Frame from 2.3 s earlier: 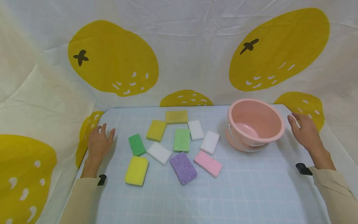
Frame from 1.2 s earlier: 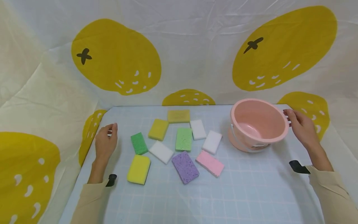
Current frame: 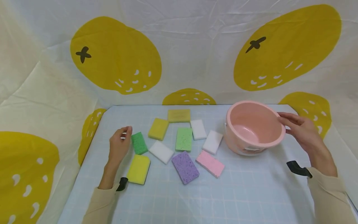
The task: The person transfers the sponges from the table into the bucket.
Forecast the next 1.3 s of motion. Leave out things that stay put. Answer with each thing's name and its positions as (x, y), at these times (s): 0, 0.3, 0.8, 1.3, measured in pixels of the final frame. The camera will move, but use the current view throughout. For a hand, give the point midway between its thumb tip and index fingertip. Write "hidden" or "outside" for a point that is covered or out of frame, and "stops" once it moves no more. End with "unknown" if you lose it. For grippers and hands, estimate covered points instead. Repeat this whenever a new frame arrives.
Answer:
left hand: (128, 129) (134, 129) (153, 135) (172, 146)

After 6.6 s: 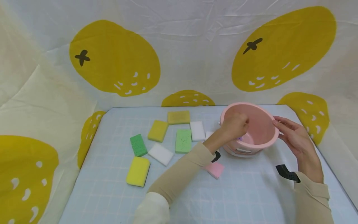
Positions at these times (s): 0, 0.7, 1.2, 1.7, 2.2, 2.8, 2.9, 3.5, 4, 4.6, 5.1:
pink sponge: (213, 167) (213, 167) (213, 167) (213, 167) (211, 166) (209, 166) (209, 167) (208, 169) (206, 167) (213, 157) (221, 147)
left hand: (249, 125) (237, 121) (221, 131) (212, 152) (210, 164) (208, 166) (208, 167) (207, 165) (205, 166) (209, 158) (215, 148)

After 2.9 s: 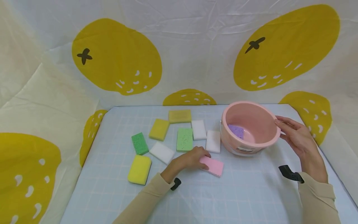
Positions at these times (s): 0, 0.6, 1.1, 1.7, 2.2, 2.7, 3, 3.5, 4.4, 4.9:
pink sponge: (210, 166) (209, 168) (208, 166) (215, 156) (223, 146) (230, 128) (235, 121) (242, 116) (250, 132) (248, 135)
left hand: (209, 165) (208, 164) (207, 165) (210, 157) (217, 147) (224, 129) (229, 121) (238, 114) (250, 132) unknown

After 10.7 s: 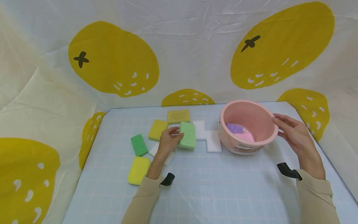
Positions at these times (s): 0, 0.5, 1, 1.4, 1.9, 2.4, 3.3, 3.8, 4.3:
light green sponge: (187, 135) (192, 128) (201, 119) (209, 115) (220, 109) (232, 107) (247, 118) (244, 124) (242, 125)
left hand: (181, 131) (185, 124) (193, 115) (201, 111) (212, 104) (225, 102) (244, 113) (243, 120) (242, 120)

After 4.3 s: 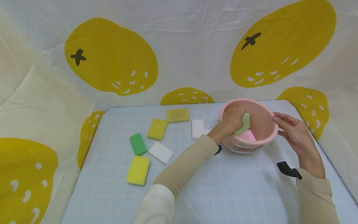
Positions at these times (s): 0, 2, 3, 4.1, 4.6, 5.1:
left hand: (242, 119) (234, 111) (205, 114) (195, 130) (193, 127) (193, 125)

